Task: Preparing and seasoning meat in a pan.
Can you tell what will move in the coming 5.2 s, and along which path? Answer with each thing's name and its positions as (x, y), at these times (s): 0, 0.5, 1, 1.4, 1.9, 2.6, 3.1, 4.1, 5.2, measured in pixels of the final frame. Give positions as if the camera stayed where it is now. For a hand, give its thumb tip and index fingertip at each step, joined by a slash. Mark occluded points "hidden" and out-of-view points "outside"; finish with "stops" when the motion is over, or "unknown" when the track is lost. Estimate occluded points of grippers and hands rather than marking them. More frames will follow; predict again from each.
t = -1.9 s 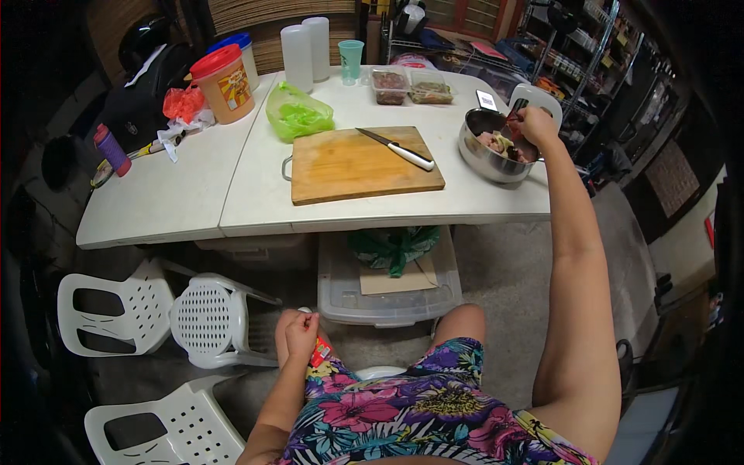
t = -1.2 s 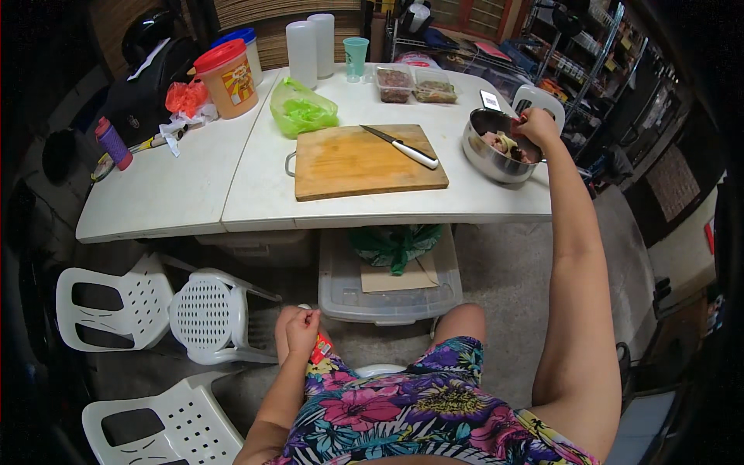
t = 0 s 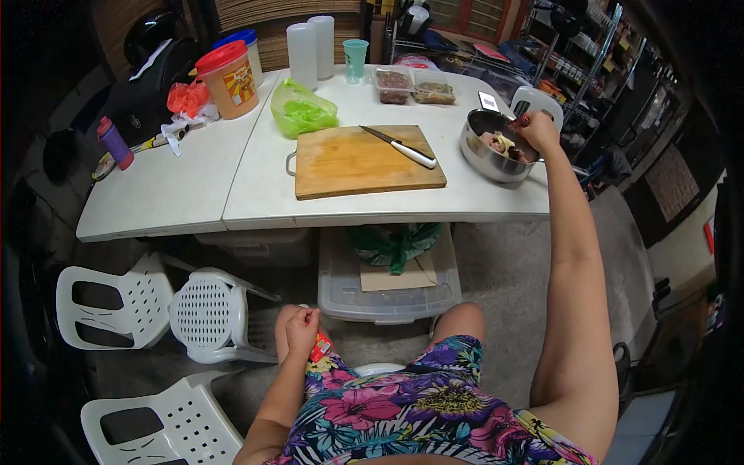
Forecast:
red seasoning sachet: (517, 123) (523, 125) (430, 268) (409, 337) (408, 331) (423, 319) (422, 319) (402, 336) (396, 278)
red seasoning sachet: (320, 346) (320, 346) (321, 348) (319, 361) (333, 359) (359, 331) hidden hidden hidden
clear lidded storage box: (389, 279) (389, 279) (389, 279) (389, 279) (387, 278) (397, 276) (397, 274) (390, 280) (386, 257)
left hand: (318, 311)/(313, 313) (317, 312)/(313, 314) (319, 312)/(314, 314) (326, 334)/(320, 332) (332, 345)/(337, 336) (350, 324)/(347, 322) (342, 300)/(342, 292) (354, 336)/(341, 315) (309, 336)/(300, 322)
right hand: (515, 128)/(524, 128) (516, 129)/(525, 132) (423, 252)/(425, 253) (396, 321)/(404, 333) (405, 308)/(396, 326) (432, 287)/(425, 315) (431, 288)/(426, 315) (399, 313)/(396, 327) (393, 259)/(391, 262)

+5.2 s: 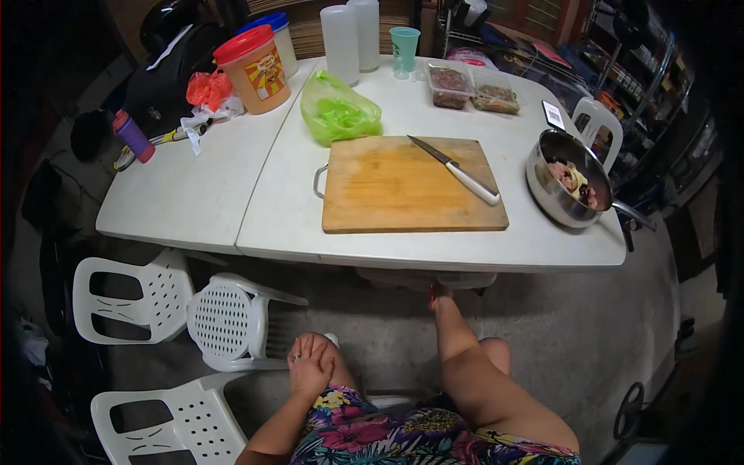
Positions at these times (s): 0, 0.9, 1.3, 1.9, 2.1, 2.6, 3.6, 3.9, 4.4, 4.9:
red seasoning sachet: (432, 298) (441, 349) (471, 364) (409, 342) (396, 340) (349, 324) (351, 337) (369, 189) (348, 105) (330, 115)
left hand: (331, 361)/(323, 344) (335, 370)/(328, 362) (347, 408)/(346, 403) (281, 392)/(281, 387) (248, 391)/(247, 387) (234, 405)/(234, 400) (298, 459)/(292, 443) (291, 446)/(289, 434) (232, 257)/(237, 248) (315, 104)/(312, 89)
right hand: (432, 277)/(430, 279) (422, 342)/(437, 341) (450, 353)/(466, 351) (386, 332)/(405, 328) (372, 330)/(393, 323) (325, 314)/(344, 312) (336, 290)/(333, 312) (373, 166)/(363, 178) (377, 93)/(367, 104) (358, 107)/(364, 102)

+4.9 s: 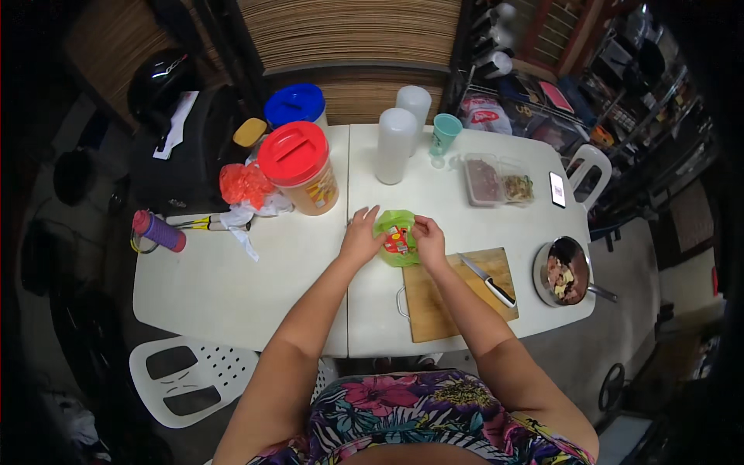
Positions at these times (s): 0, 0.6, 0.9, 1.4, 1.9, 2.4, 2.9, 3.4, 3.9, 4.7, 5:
steel pan with meat: (561, 273) (561, 273) (561, 273) (552, 273) (563, 278) (564, 275) (559, 270) (560, 268) (558, 269) (550, 263) (550, 263)
wooden cutting board: (459, 294) (459, 294) (459, 294) (459, 294) (459, 294) (459, 294) (459, 294) (450, 290) (464, 279) stops
left hand: (381, 231)/(372, 211) (378, 242)/(369, 220) (400, 304)/(399, 299) (496, 329)/(486, 336) (510, 320)/(506, 315) (497, 315)/(495, 298) (468, 322)/(468, 306) (423, 344)/(400, 307) (434, 329)/(420, 294) (533, 303)/(531, 300) (589, 329)/(585, 329)
right hand: (414, 227)/(416, 218) (433, 262)/(437, 255) (500, 282)/(502, 290) (593, 303)/(599, 285) (562, 331)/(558, 339) (552, 322)/(548, 330) (541, 314)/(536, 322) (552, 318)/(568, 311) (545, 316)/(561, 308) (563, 344)/(571, 336) (583, 367)/(588, 361)

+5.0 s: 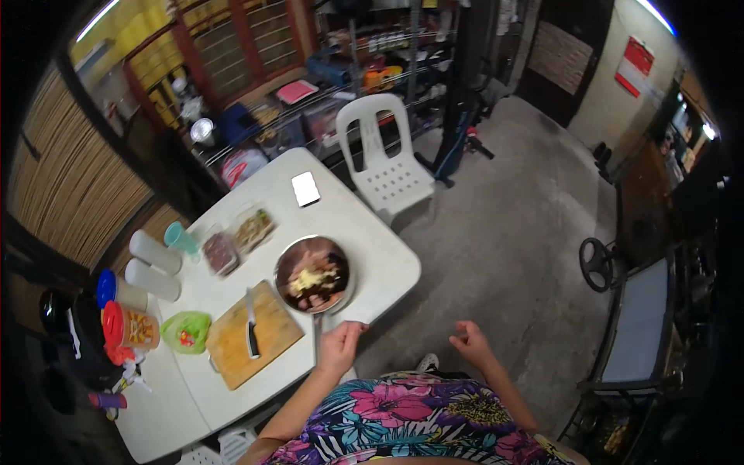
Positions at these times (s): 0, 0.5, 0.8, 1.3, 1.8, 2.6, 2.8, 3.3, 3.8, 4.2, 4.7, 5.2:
dark door with brick-pattern panel: (560, 57) (560, 57) (560, 57) (560, 57) (560, 57) (560, 57) (560, 57) (560, 57) (560, 57) (555, 45) (551, 45) (516, 46)
left hand: (357, 326)/(360, 326) (431, 344)/(422, 333) (445, 301)/(435, 297) (515, 189)/(507, 183) (506, 177)/(497, 178) (528, 118)/(523, 118) (544, 117)/(539, 118) (552, 103)/(551, 103) (585, 70)/(583, 68) (595, 63)/(592, 60) (586, 60)/(584, 60) (554, 59)/(552, 61)
right hand: (452, 338)/(460, 324) (521, 318)/(524, 309) (547, 269)/(547, 268) (558, 305)/(557, 309) (587, 238)/(587, 244) (594, 162)/(592, 164) (596, 159)/(596, 162) (603, 146)/(603, 150) (602, 134)/(601, 137) (607, 133)/(606, 136) (605, 135)/(606, 138) (583, 95)/(582, 98)

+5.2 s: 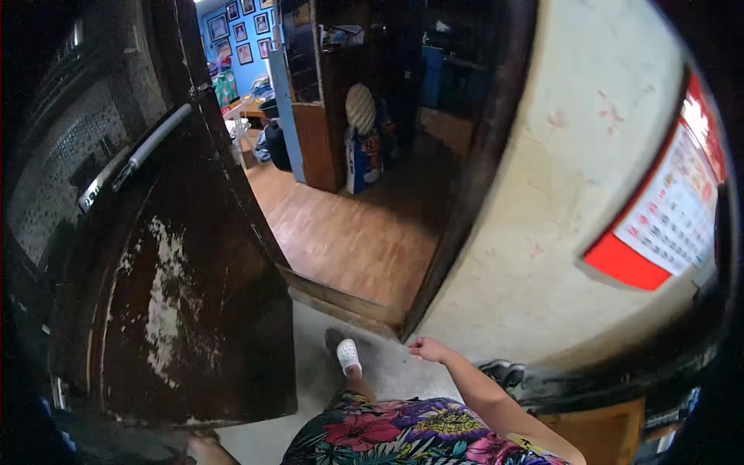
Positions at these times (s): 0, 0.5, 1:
dark door with brick-pattern panel: (174, 267) (157, 284) (178, 287)
left hand: (193, 387)/(207, 373) (235, 323)/(242, 326) (258, 296)/(260, 299)
right hand: (410, 352)/(412, 349) (398, 281)/(402, 282) (368, 242)/(373, 243)

